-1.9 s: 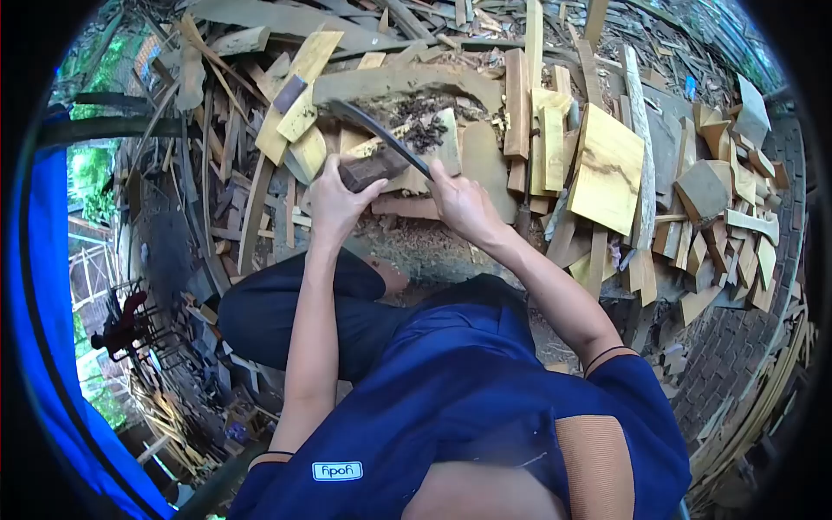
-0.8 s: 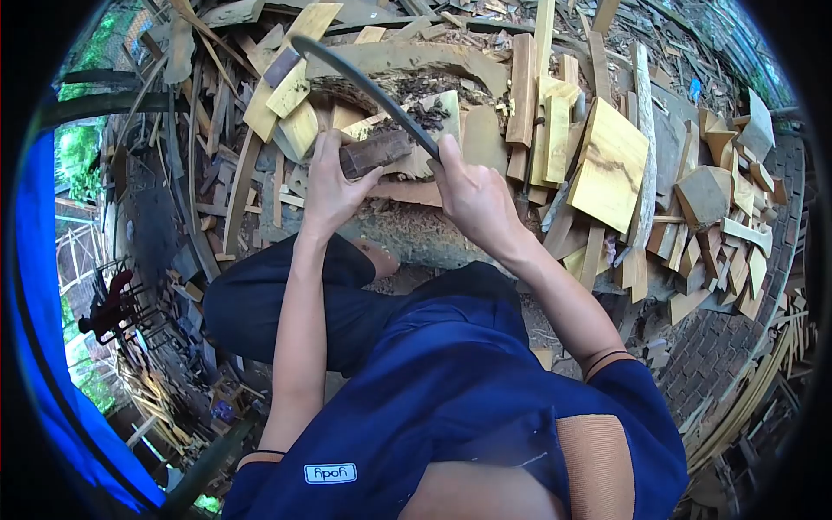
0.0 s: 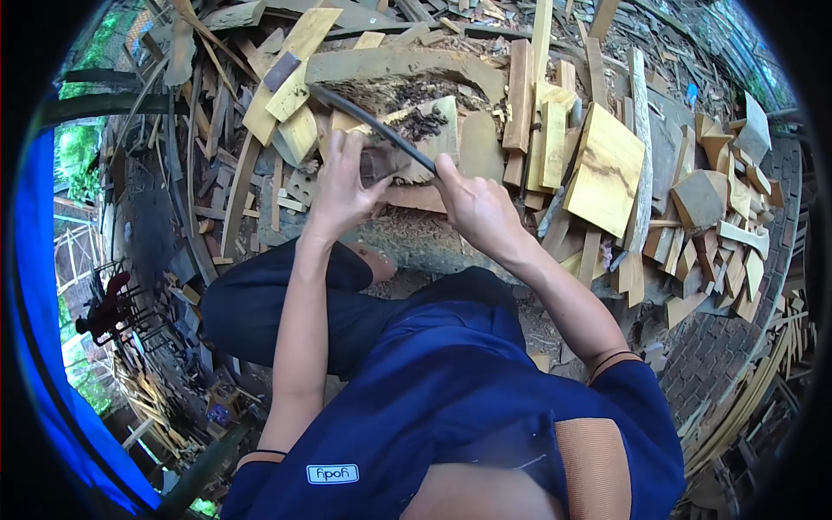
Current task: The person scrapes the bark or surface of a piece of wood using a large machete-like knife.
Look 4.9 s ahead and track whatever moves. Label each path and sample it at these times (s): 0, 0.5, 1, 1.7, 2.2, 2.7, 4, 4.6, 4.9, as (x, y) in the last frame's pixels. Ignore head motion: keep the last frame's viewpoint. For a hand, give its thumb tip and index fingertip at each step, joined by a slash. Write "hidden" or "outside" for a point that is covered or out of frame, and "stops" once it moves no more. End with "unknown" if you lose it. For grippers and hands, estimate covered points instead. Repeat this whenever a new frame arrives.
long dark machete: (378, 126) (411, 124) (410, 108) (399, 134) (384, 124) (406, 126) (405, 128) (410, 129) (398, 86)
dark brown wood block: (380, 162) (385, 160) (381, 157) (370, 157) (377, 153) (380, 148) (384, 148) (383, 140) (387, 142)
left hand: (388, 179)/(368, 148) (387, 181)/(369, 148) (384, 173)/(359, 144) (375, 175)/(346, 153) (391, 166)/(362, 141) (386, 159)/(358, 130) (397, 160)/(373, 131) stops
right hand: (453, 192)/(449, 175) (463, 186)/(468, 174) (459, 180)/(457, 154) (448, 193)/(444, 176) (442, 187)/(437, 165) (454, 176)/(451, 160) (451, 188)/(453, 174) (455, 177)/(453, 161) (445, 166)/(451, 150)

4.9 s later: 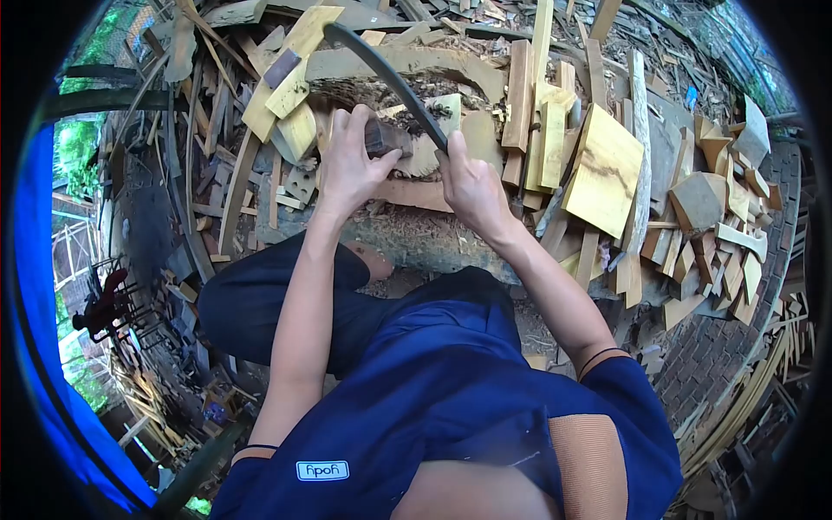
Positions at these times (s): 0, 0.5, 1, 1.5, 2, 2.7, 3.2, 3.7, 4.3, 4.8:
long dark machete: (398, 83) (412, 123) (398, 118) (405, 126) (402, 122) (413, 129) (397, 125) (401, 122) (374, 95) (363, 89)
dark brown wood block: (386, 139) (377, 175) (372, 148) (373, 152) (369, 161) (383, 171) (368, 151) (362, 148) (367, 144) (367, 144)
left hand: (395, 152)/(372, 122) (376, 200)/(360, 173) (378, 159)/(347, 124) (377, 168)/(352, 141) (369, 183)/(344, 157) (383, 190)/(368, 165) (364, 149)/(355, 139) (354, 149)/(350, 141) (357, 137)/(351, 132) (360, 140)/(351, 134)
right hand: (444, 164)/(450, 148) (450, 181)/(455, 167) (443, 175)/(449, 161) (459, 180)/(455, 162) (441, 173)/(452, 167) (446, 184)/(456, 178) (436, 177)/(445, 167) (449, 172)/(447, 152) (425, 163)/(432, 149) (422, 164)/(427, 147)

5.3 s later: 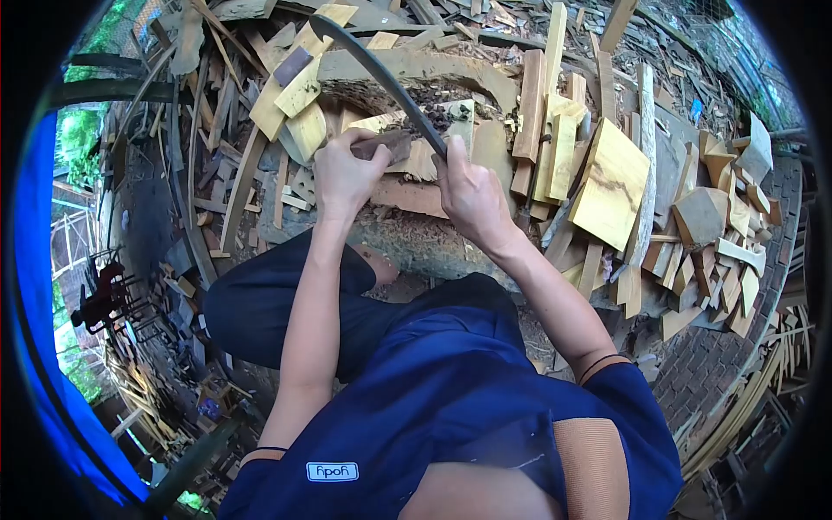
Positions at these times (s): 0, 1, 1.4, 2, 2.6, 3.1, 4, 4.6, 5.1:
long dark machete: (389, 82) (412, 133) (413, 141) (416, 136) (411, 144) (415, 142) (392, 138) (406, 129) (402, 128)
dark brown wood block: (383, 147) (383, 153) (374, 151) (369, 159) (375, 168) (377, 163) (354, 153) (360, 156) (367, 156)
left hand: (382, 147)/(370, 139) (386, 152)/(372, 135) (373, 159)/(357, 144) (363, 167)/(350, 153) (375, 177)/(359, 158) (377, 163)/(359, 147) (369, 167)/(344, 138) (359, 178)/(345, 157) (363, 176)/(348, 150)
right hand: (443, 168)/(449, 152) (449, 185)/(458, 172) (457, 194)/(460, 183) (450, 192)/(459, 188) (454, 200)/(463, 194) (452, 197)/(459, 189) (439, 196)/(446, 189) (451, 174)/(452, 168) (451, 176)/(448, 160)

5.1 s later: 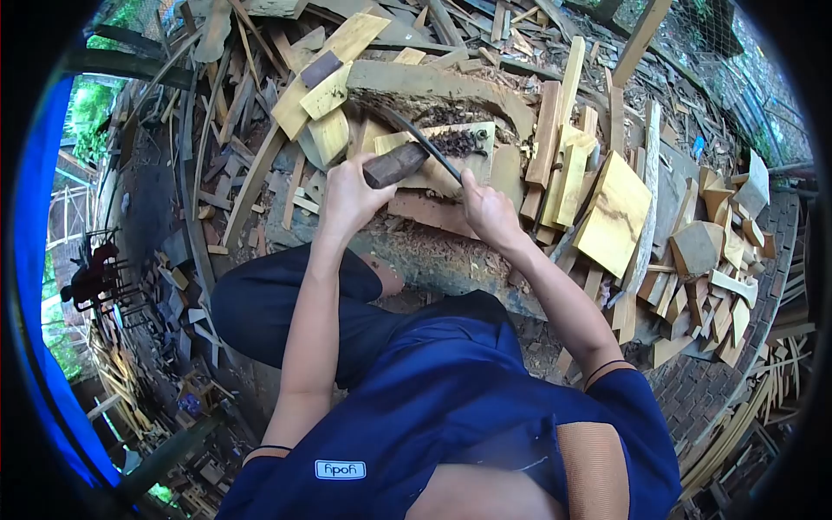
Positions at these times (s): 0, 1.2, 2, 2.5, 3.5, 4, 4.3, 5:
long dark machete: (428, 143) (408, 138) (398, 110) (419, 116) (401, 93) (404, 110) (421, 135) (432, 137)
dark brown wood block: (395, 165) (399, 166) (404, 158) (398, 155) (406, 146) (406, 158) (410, 155) (412, 152)
left hand: (390, 183)/(377, 157) (412, 179)/(389, 150) (413, 168)/(384, 142) (403, 162)/(371, 148) (410, 155)/(379, 128) (411, 167)/(390, 140) (416, 170)/(396, 144) (418, 159)/(394, 137)
right hand: (470, 194)/(468, 178) (453, 197)/(462, 185) (461, 192)/(463, 177) (458, 186)/(467, 179) (450, 166)/(459, 155) (454, 187)/(461, 176) (469, 192)/(467, 170) (468, 187)/(471, 177)

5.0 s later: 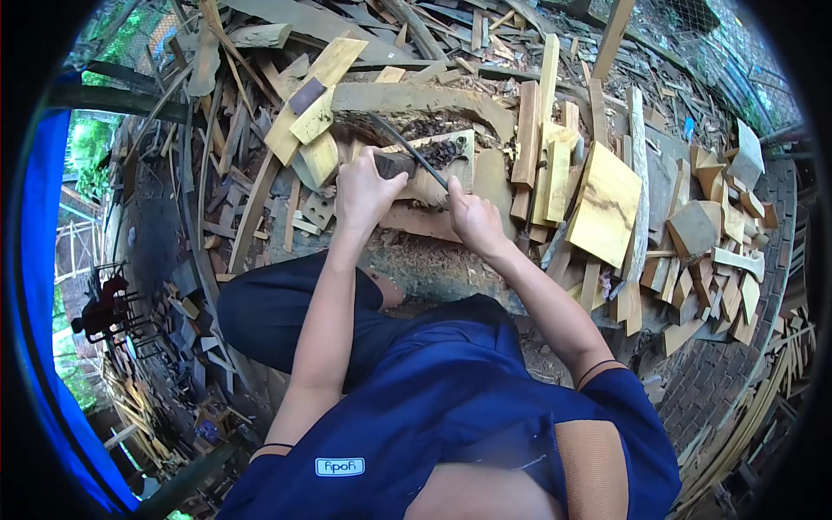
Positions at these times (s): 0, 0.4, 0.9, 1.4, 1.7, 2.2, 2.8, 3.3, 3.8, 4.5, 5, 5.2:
long dark machete: (412, 149) (387, 111) (397, 120) (422, 151) (395, 148) (420, 154) (416, 156) (364, 148) (390, 154) (381, 132) (367, 128) (403, 152)
dark brown wood block: (393, 165) (389, 162) (388, 162) (375, 168) (378, 178) (378, 174) (381, 175) (386, 170) (387, 168) (390, 171) (390, 171) (381, 174)
left hand: (398, 171)/(374, 154) (399, 167)/(375, 156) (398, 166)/(377, 160) (377, 174)/(362, 164) (386, 194)/(366, 172) (375, 193)/(360, 173) (381, 193)/(362, 173) (387, 187)/(370, 173) (390, 185)/(370, 171) (391, 188)/(375, 169) (392, 188)/(376, 172) (385, 188)/(366, 172)
right hand: (452, 193)/(453, 183) (441, 192)/(448, 180) (447, 189)/(451, 179) (462, 196)/(464, 187) (451, 204)/(450, 192) (461, 202)/(459, 184) (461, 203)/(460, 192) (437, 214)/(431, 196) (448, 212)/(449, 202) (437, 205)/(444, 191) (434, 207)/(440, 191) (448, 206)/(451, 195)

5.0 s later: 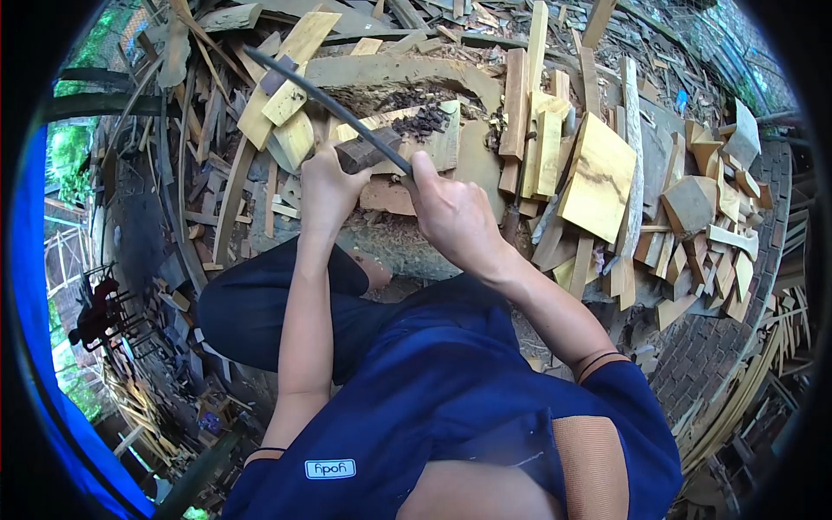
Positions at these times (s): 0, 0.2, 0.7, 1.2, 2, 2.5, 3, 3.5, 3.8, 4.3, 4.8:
long dark machete: (337, 108) (381, 129) (401, 130) (399, 123) (370, 92) (379, 100) (377, 113) (356, 121) (354, 129) (356, 134) (371, 132)
dark brown wood block: (367, 151) (357, 155) (362, 150) (361, 147) (374, 149) (361, 144) (361, 150) (349, 150) (354, 151) (346, 150) (355, 149)
left hand: (370, 169)/(352, 152) (362, 169)/(341, 153) (359, 170)/(341, 155) (364, 161)/(328, 129) (372, 166)/(349, 135) (368, 158)/(337, 142) (367, 164)/(345, 139) (356, 162)/(337, 148) (364, 166)/(338, 148) (352, 168)/(329, 157) (367, 162)/(344, 148)
right hand: (415, 190)/(421, 173) (431, 184)/(435, 173) (445, 180)/(444, 163) (441, 181)/(446, 170) (431, 171)/(437, 156) (421, 167)/(431, 153) (435, 168)/(431, 146) (416, 172)/(409, 147) (417, 176)/(412, 157) (421, 182)/(418, 160) (423, 180)/(430, 170)

